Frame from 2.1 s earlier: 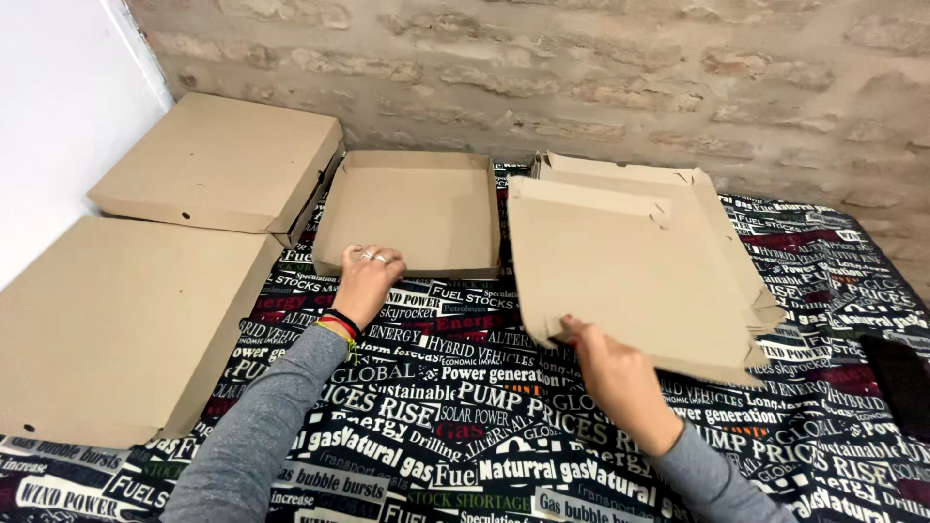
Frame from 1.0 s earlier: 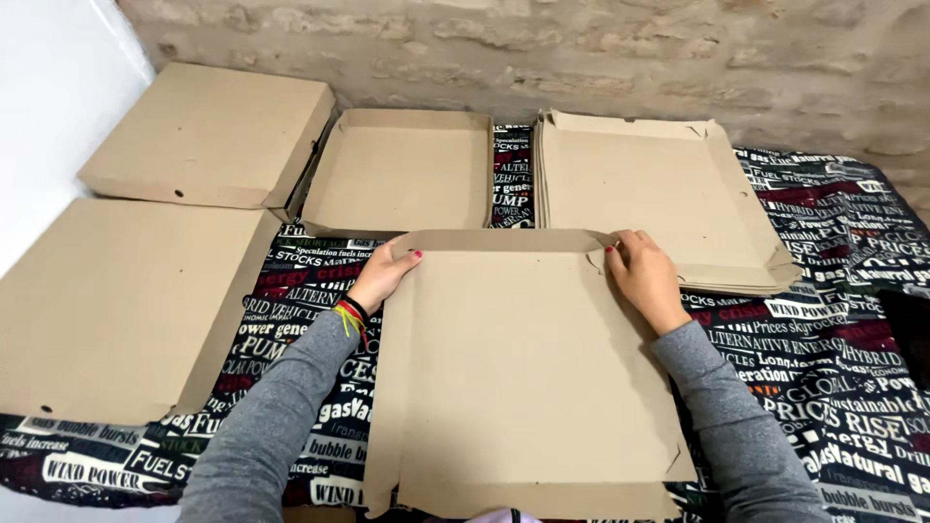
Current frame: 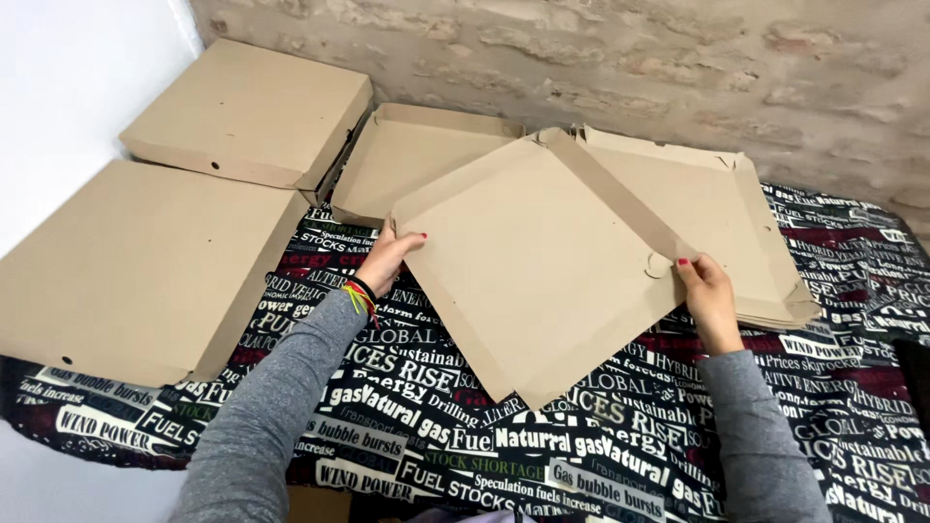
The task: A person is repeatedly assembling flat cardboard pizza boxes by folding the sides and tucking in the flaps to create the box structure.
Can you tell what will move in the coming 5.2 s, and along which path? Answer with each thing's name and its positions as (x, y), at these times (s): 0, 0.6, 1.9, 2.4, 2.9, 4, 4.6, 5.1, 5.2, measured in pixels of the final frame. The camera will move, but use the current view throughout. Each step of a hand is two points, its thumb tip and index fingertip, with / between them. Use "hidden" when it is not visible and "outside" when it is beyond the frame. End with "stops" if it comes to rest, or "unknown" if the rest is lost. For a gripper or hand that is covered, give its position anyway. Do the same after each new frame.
brown cardboard pizza box blank: (538, 261) (533, 270) (519, 382) (541, 360) (541, 292) (535, 365) (521, 364) (533, 346) (537, 319)
left hand: (429, 233)/(403, 206) (426, 242)/(412, 214) (436, 274)/(445, 240) (439, 255)/(455, 234) (430, 245)/(434, 226) (441, 257)/(454, 240) (440, 256)/(452, 237) (430, 236)/(435, 246) (427, 252)/(447, 240)
right hand: (679, 259)/(673, 264) (666, 263)/(675, 288) (621, 269)/(614, 242) (667, 263)/(659, 249) (697, 276)/(682, 262) (644, 254)/(641, 231) (628, 258)/(617, 238) (652, 266)/(650, 262) (668, 258)/(665, 261)

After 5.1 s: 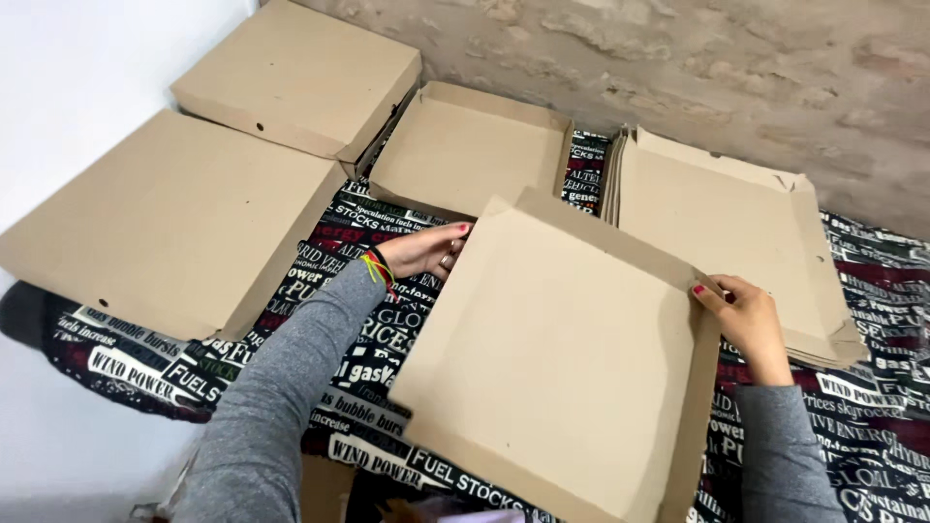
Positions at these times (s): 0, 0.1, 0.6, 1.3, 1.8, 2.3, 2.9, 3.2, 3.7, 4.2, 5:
brown cardboard pizza box blank: (559, 356) (567, 329) (559, 309) (590, 216) (797, 145) (703, 168) (488, 337) (489, 323) (497, 299) (483, 272) (483, 243)
folded brown cardboard pizza box tray: (472, 154) (472, 154) (472, 154) (472, 154) (476, 183) (461, 311) (461, 311) (461, 311) hidden hidden (474, 264)
left hand: (469, 228)/(472, 239) (463, 244)/(484, 234) (456, 246)/(472, 215) (442, 182)/(451, 175) (433, 238)/(465, 231) (321, 169)/(343, 112) (324, 233)/(355, 204) (368, 270)/(388, 245) (381, 364)/(372, 269) (391, 354)/(393, 279) (384, 301)/(398, 270)
right hand: (698, 289)/(696, 285) (717, 284)/(713, 286) (690, 313)/(688, 323) (695, 302)/(693, 290) (805, 293)/(817, 287) (815, 311)/(852, 292) (666, 441)/(642, 380) (656, 448)/(613, 364) (619, 430)/(592, 362) (581, 388)/(580, 340) (574, 338)/(572, 310)

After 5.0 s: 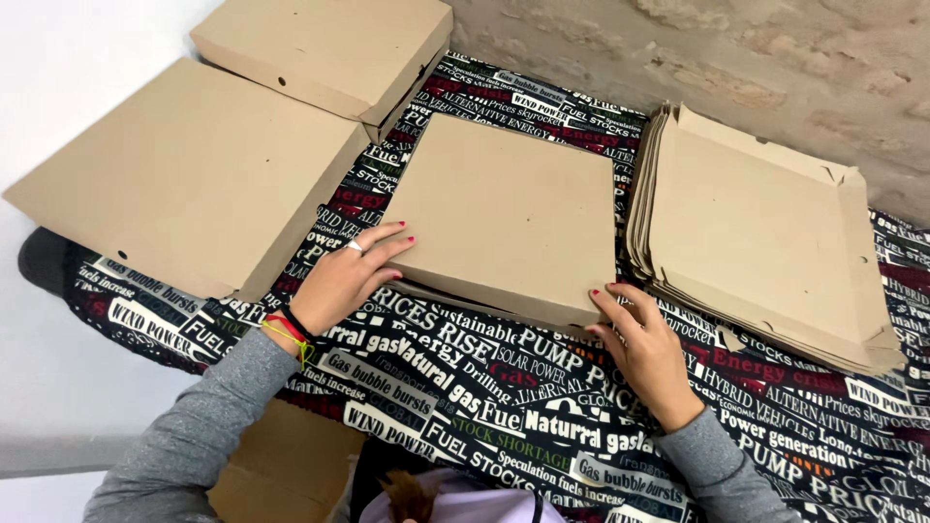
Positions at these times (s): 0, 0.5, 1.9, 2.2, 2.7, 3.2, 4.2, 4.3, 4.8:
brown cardboard pizza box blank: (506, 218) (505, 213) (379, 114) (321, 47) (202, 175) (186, 151) (185, 146) (182, 141) (223, 153)
folded brown cardboard pizza box tray: (497, 240) (501, 230) (380, 131) hidden hidden hidden hidden hidden hidden
left hand: (399, 273)/(415, 241) (394, 274)/(411, 259) (227, 177)/(202, 71) (176, 167)/(231, 95) (76, 274)/(68, 236) (119, 243)/(113, 189) (267, 240)/(286, 212) (303, 251)/(304, 220) (562, 289)/(573, 271)
right hand: (594, 323)/(594, 294) (591, 321)/(587, 310) (596, 361)/(581, 336) (618, 381)/(605, 355) (632, 391)/(622, 369) (629, 389)/(616, 369) (623, 396)/(611, 370) (626, 392)/(614, 370) (679, 285)/(672, 275)

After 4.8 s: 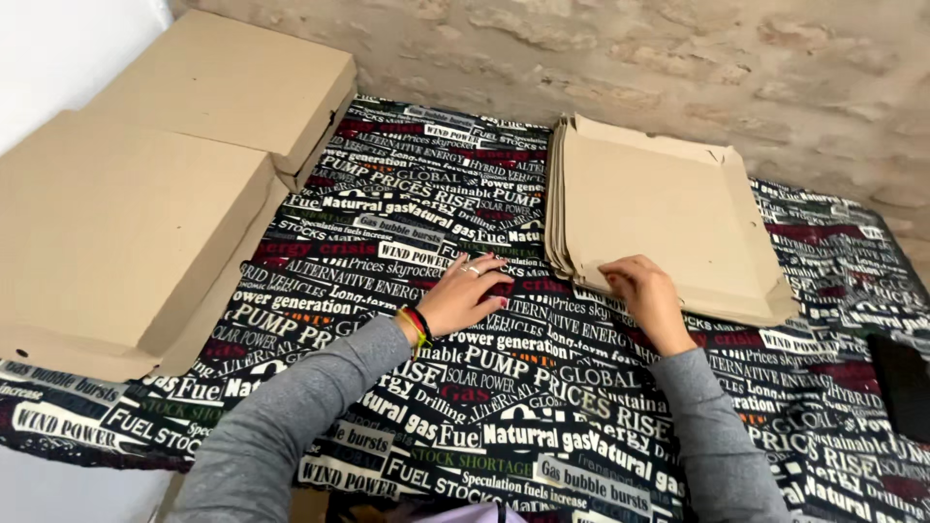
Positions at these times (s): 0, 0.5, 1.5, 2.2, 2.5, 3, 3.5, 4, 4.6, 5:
right hand: (608, 276)/(600, 269) (591, 287)/(596, 266) (587, 286)/(596, 265) (594, 280)/(600, 270) (587, 289)/(600, 272) (600, 281)/(606, 274) (639, 252)/(641, 252) (645, 251)/(631, 259) (585, 255)/(585, 255) (572, 252)/(578, 258)

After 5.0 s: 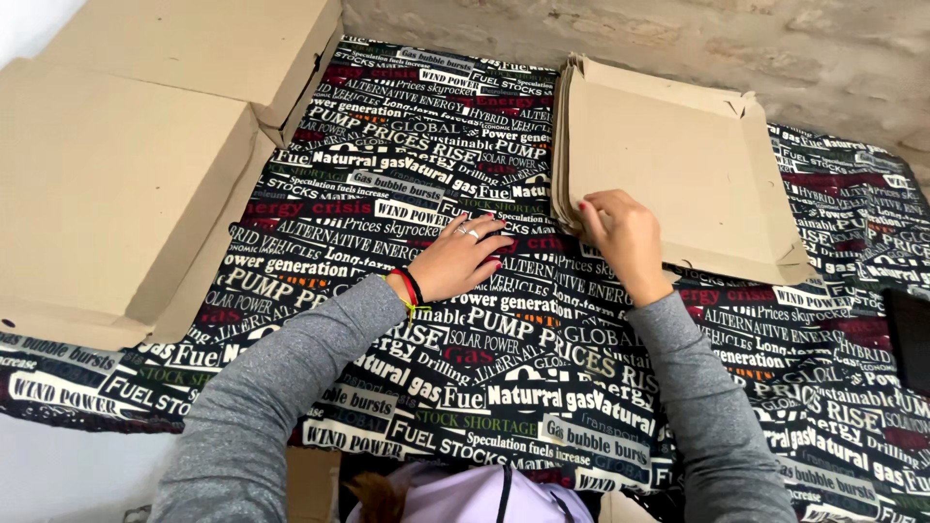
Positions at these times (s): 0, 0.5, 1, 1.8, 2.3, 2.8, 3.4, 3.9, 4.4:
brown cardboard pizza box blank with finger hole: (677, 170) (680, 169) (659, 184) (531, 327) (513, 341) (497, 345) (504, 343) (498, 347) (510, 344)
left hand: (497, 262)/(510, 242) (497, 262)/(510, 242) (483, 202)/(506, 213) (416, 248)/(418, 210) (435, 199)/(441, 182) (433, 200)/(440, 186) (433, 199)/(436, 189) (434, 205)/(437, 195) (427, 198)/(430, 190)
right hand: (580, 205)/(586, 211) (593, 206)/(594, 210) (561, 222)/(559, 229) (659, 236)/(671, 209) (662, 218)/(654, 211) (636, 226)/(604, 220) (663, 222)/(641, 213) (645, 230)/(638, 227) (665, 220)/(658, 215)

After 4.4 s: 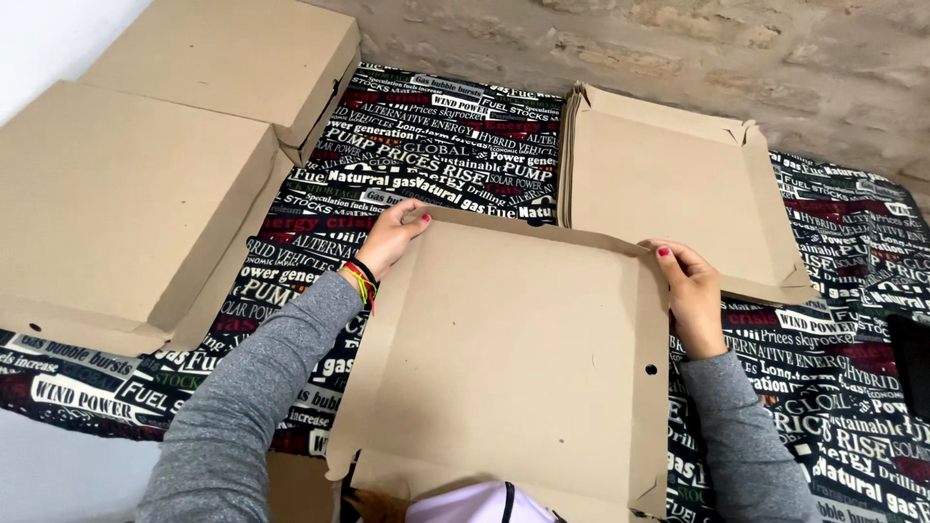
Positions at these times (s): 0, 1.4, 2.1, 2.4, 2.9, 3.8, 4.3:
brown cardboard pizza box blank with finger hole: (509, 360) (532, 255) (490, 358) (490, 357) (487, 359) (520, 277) (483, 329)
left hand: (430, 216)/(433, 209) (403, 193)/(409, 183) (428, 218)/(434, 207) (428, 222)/(434, 210) (426, 220)/(432, 209) (373, 168)/(425, 186) (409, 205)/(409, 194)
right hand: (660, 241)/(654, 236) (688, 272)/(686, 262) (634, 264)/(633, 245) (649, 264)/(647, 257) (635, 259)/(623, 250) (680, 264)/(679, 263) (629, 299)/(625, 313)

